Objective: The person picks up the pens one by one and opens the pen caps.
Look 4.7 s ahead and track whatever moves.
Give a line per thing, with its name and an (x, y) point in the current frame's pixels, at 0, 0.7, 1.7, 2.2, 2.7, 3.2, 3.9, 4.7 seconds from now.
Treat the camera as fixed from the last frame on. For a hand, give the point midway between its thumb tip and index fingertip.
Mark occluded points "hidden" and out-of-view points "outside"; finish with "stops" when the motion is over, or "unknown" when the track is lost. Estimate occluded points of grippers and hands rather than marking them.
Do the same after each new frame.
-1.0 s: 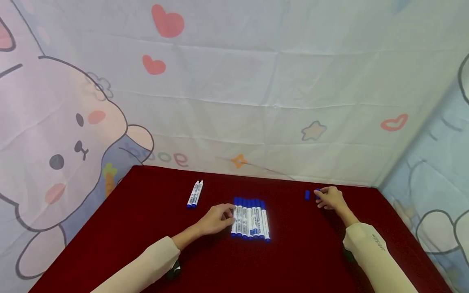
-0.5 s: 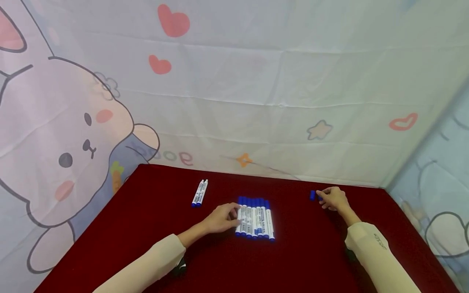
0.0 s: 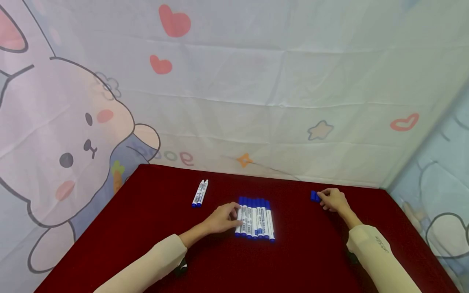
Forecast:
white marker pen with blue end: (239, 221) (237, 220) (226, 206) (228, 207) (235, 213) (246, 222) (253, 234) (253, 234)
blue pen cap: (241, 200) (240, 200) (238, 200) (244, 202) (254, 210) (268, 222) (273, 238) (271, 239)
left hand: (239, 211) (236, 211) (226, 205) (227, 206) (236, 211) (247, 219) (252, 231) (255, 233)
right hand: (313, 191) (319, 192) (306, 200) (300, 203) (294, 207) (277, 216) (265, 236) (264, 237)

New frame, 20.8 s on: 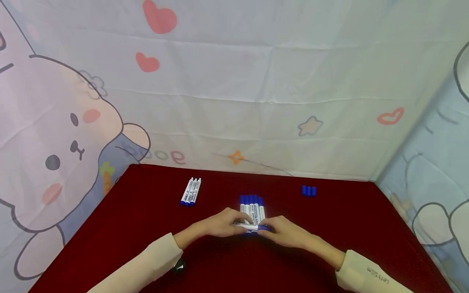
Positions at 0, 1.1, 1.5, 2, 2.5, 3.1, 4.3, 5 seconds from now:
white marker pen with blue end: (245, 226) (233, 214) (236, 222) (233, 221) (222, 216) (210, 206) (185, 187) (181, 185)
blue pen cap: (263, 228) (282, 219) (278, 223) (280, 225) (279, 227) (280, 229) (280, 234) (281, 236)
left hand: (248, 223) (235, 215) (237, 221) (235, 219) (230, 210) (218, 198) (190, 180) (186, 180)
right hand: (255, 227) (273, 218) (272, 221) (273, 221) (273, 225) (274, 225) (274, 229) (274, 231)

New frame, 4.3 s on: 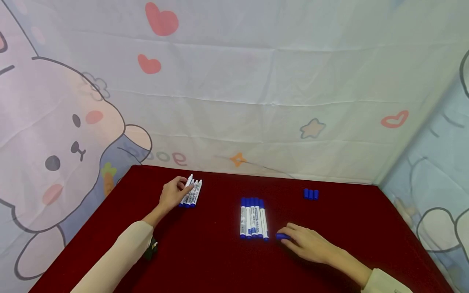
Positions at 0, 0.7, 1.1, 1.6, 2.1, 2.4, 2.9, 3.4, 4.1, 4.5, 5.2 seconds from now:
blue pen cap: (281, 237) (282, 239) (281, 239) (281, 238) (285, 236) (289, 230) (301, 222) (314, 202) (324, 191) (320, 194) (320, 194)
left hand: (191, 181) (187, 182) (187, 182) (187, 182) (196, 179) (212, 187) (228, 203) (229, 210) (232, 216) (233, 220) (233, 221)
right hand: (275, 232) (275, 234) (274, 235) (274, 233) (278, 231) (282, 226) (293, 218) (307, 200) (317, 188) (314, 190) (314, 191)

